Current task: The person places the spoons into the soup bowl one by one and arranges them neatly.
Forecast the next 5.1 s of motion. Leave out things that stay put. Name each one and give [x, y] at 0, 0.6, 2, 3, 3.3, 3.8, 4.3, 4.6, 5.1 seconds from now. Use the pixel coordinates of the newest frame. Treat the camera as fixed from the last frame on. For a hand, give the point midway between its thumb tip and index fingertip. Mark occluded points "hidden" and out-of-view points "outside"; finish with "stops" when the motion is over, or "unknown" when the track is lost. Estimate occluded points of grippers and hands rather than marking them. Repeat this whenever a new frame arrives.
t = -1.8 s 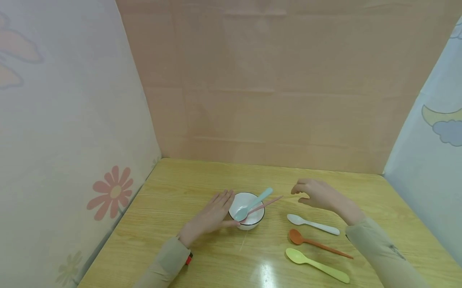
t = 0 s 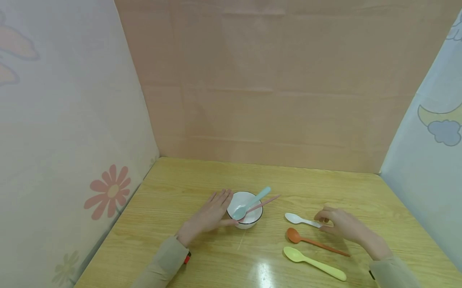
white plastic spoon: [310, 222] [310, 222] [311, 223] [311, 220] [312, 218] [314, 210] [314, 206] [312, 203] [309, 197]
right hand: [323, 229] [324, 232] [326, 231] [328, 227] [328, 226] [331, 218] [331, 212] [330, 209] [329, 203]

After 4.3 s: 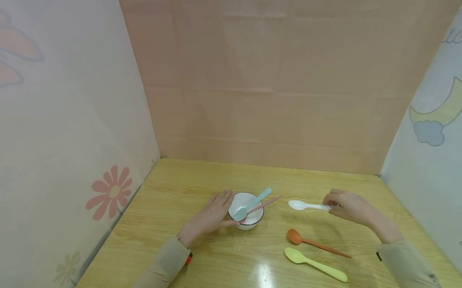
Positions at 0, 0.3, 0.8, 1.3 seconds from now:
white plastic spoon: [315, 206] [313, 203] [310, 198] [306, 197]
right hand: [332, 213] [331, 210] [330, 204] [325, 203]

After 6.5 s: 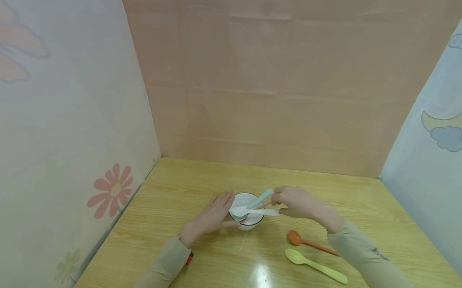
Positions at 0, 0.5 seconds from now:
right hand: [283, 213] [295, 215]

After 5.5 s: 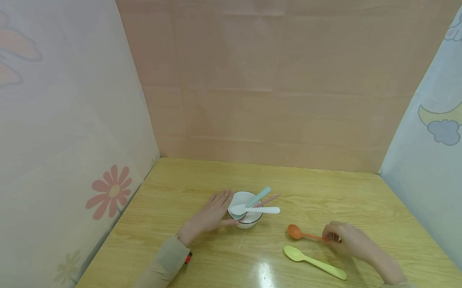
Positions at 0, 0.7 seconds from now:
orange plastic spoon: [317, 238] [321, 223]
right hand: [332, 247] [337, 232]

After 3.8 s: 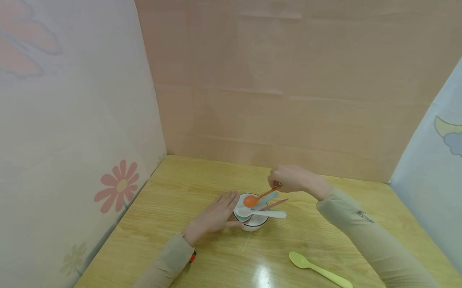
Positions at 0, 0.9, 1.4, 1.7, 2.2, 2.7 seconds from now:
orange plastic spoon: [266, 193] [256, 201] stops
right hand: [282, 190] [269, 198] [266, 198] [267, 195] [277, 191] [287, 193]

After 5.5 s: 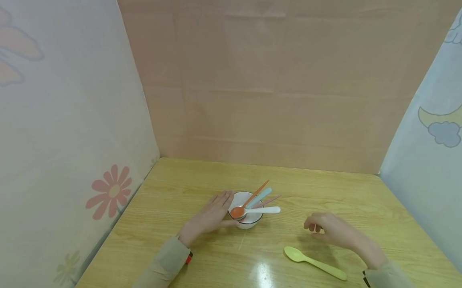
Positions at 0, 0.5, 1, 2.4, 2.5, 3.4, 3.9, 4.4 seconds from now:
right hand: [314, 236] [316, 244] [317, 252] [318, 271] [318, 272] [325, 273] [327, 273] [327, 268]

